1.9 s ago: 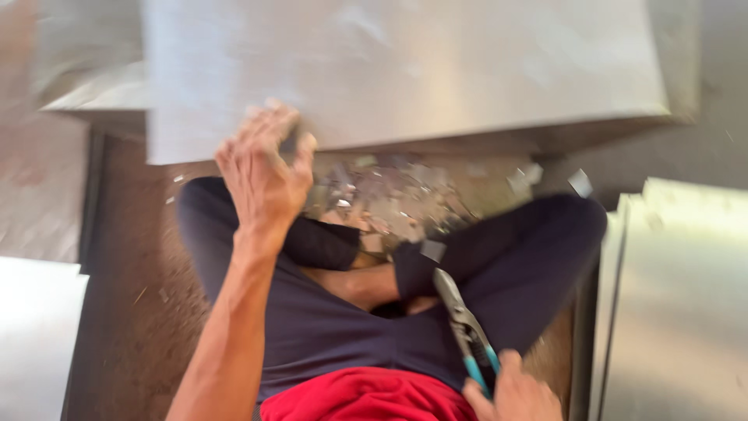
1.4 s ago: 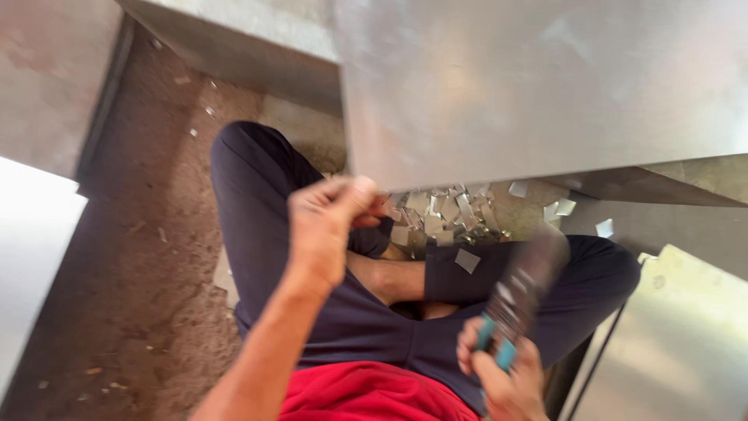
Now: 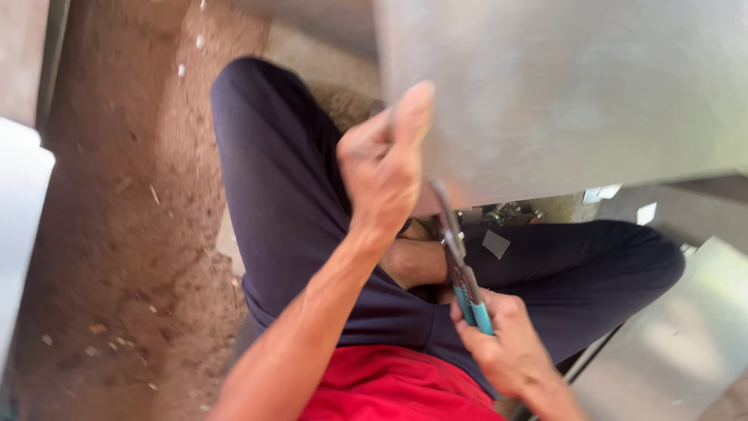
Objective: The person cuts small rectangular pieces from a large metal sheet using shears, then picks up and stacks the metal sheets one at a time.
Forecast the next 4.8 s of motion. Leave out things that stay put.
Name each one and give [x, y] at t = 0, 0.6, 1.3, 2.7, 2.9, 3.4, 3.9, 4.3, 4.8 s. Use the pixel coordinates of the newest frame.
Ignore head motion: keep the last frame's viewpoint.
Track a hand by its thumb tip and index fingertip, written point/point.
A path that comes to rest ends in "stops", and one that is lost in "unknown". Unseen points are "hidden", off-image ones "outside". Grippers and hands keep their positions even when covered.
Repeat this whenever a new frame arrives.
metal shears with teal handles: [458, 263] [529, 307] [542, 304] [461, 287] [458, 261] [459, 253] [474, 280] [542, 324] [555, 294]
large galvanized metal sheet: [567, 94] [450, 126] [469, 138] [566, 116] [568, 119] [567, 122] [595, 120] [483, 112] [499, 119]
left hand: [420, 100]/[404, 153] [559, 230]/[555, 224] [573, 235]/[564, 225] [424, 186]/[427, 184] [424, 192]/[428, 187] [427, 195]/[430, 192] [443, 137]/[434, 174] [574, 227]/[573, 226] [588, 232]/[586, 228]
right hand: [462, 325]/[460, 320] [498, 361]/[485, 312] [520, 345]/[516, 331] [460, 371]/[431, 317] [454, 348]/[432, 297] [451, 324]/[442, 314] [494, 348]/[484, 336] [510, 379]/[494, 327] [530, 352]/[517, 318]

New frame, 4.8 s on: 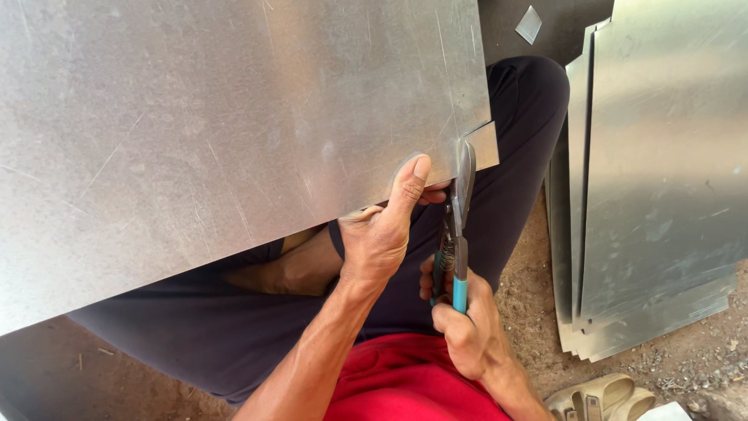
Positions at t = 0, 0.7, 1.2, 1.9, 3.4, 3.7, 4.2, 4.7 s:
metal shears with teal handles: [456, 232] [518, 234] [478, 226] [310, 259] [427, 248] [418, 231] [426, 219] [470, 215]
large galvanized metal sheet: [240, 123] [200, 116] [155, 123] [206, 89] [172, 138] [198, 145] [200, 148] [128, 132]
left hand: [423, 170]/[427, 161] [478, 160]/[460, 138] outside [195, 253]/[203, 239] [364, 178]/[373, 170] [373, 170]/[377, 155] [374, 172]/[374, 159] [393, 181]/[377, 156]
right hand: [446, 311]/[430, 276] [495, 292]/[487, 286] [472, 293]/[461, 286] [340, 346]/[315, 300] [419, 331]/[399, 286] [409, 310]/[392, 261] [412, 282]/[411, 277] [458, 284]/[454, 280]

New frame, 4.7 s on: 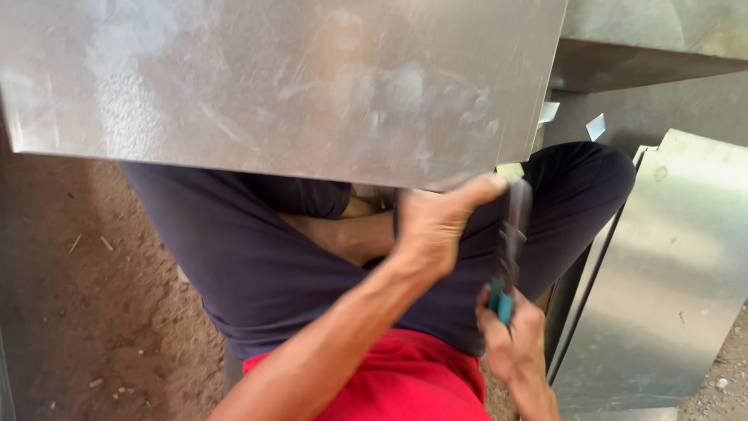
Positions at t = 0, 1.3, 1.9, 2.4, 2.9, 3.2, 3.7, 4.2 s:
metal shears with teal handles: [510, 251] [373, 224] [402, 242] [507, 270] [491, 247] [495, 245] [467, 271] hidden
large galvanized metal sheet: [280, 82] [343, 81] [382, 78] [402, 78] [427, 86] [422, 92] [289, 38] outside
left hand: [480, 194]/[468, 171] [298, 171]/[311, 166] [294, 96]/[312, 145] [504, 180]/[504, 176] [504, 179]/[504, 171] [506, 178]/[506, 168] [499, 164]/[479, 150] [138, 80]/[162, 63]
right hand: [484, 310]/[478, 306] [382, 296]/[367, 277] [416, 303]/[417, 298] [465, 340]/[452, 288] [461, 313]/[454, 269] [460, 299]/[453, 295] [467, 310]/[473, 298] [467, 155]/[443, 156]

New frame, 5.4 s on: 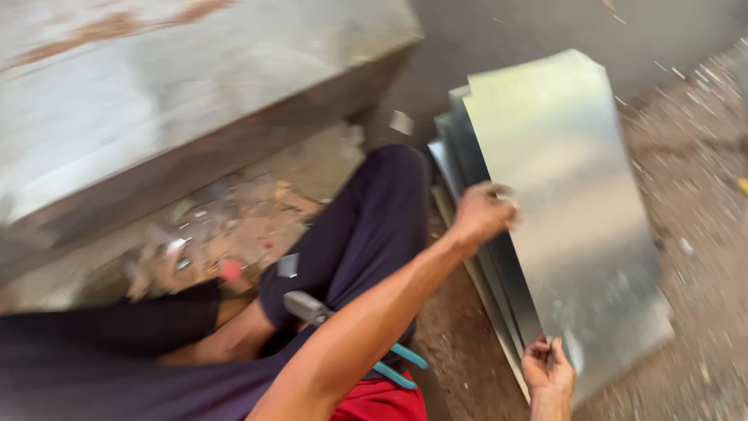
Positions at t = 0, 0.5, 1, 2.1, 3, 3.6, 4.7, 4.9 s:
metal shears with teal handles: [333, 326] [333, 326] [333, 326] [333, 326] [333, 326] [333, 326] [402, 311] [397, 298]
large galvanized metal sheet: [561, 216] [519, 177] stops
smudged galvanized metal sheet: outside outside outside outside outside outside [34, 111] [34, 111]
plain galvanized metal sheet: hidden hidden outside outside [280, 153] [181, 184] [316, 44] [316, 44]
small square metal offcut: [288, 265] [288, 265] [288, 265] [288, 265] [288, 265] [288, 265] [291, 260] [271, 224]
left hand: [522, 203]/[520, 188] [36, 383]/[49, 359] outside outside [107, 252]/[135, 284] outside [313, 260]/[303, 234] [276, 273]/[265, 250]
right hand: [559, 339]/[553, 334] [255, 274]/[247, 263] outside outside [356, 136]/[342, 149] [279, 71]/[286, 71] [435, 348]/[436, 323] [429, 343]/[417, 327]

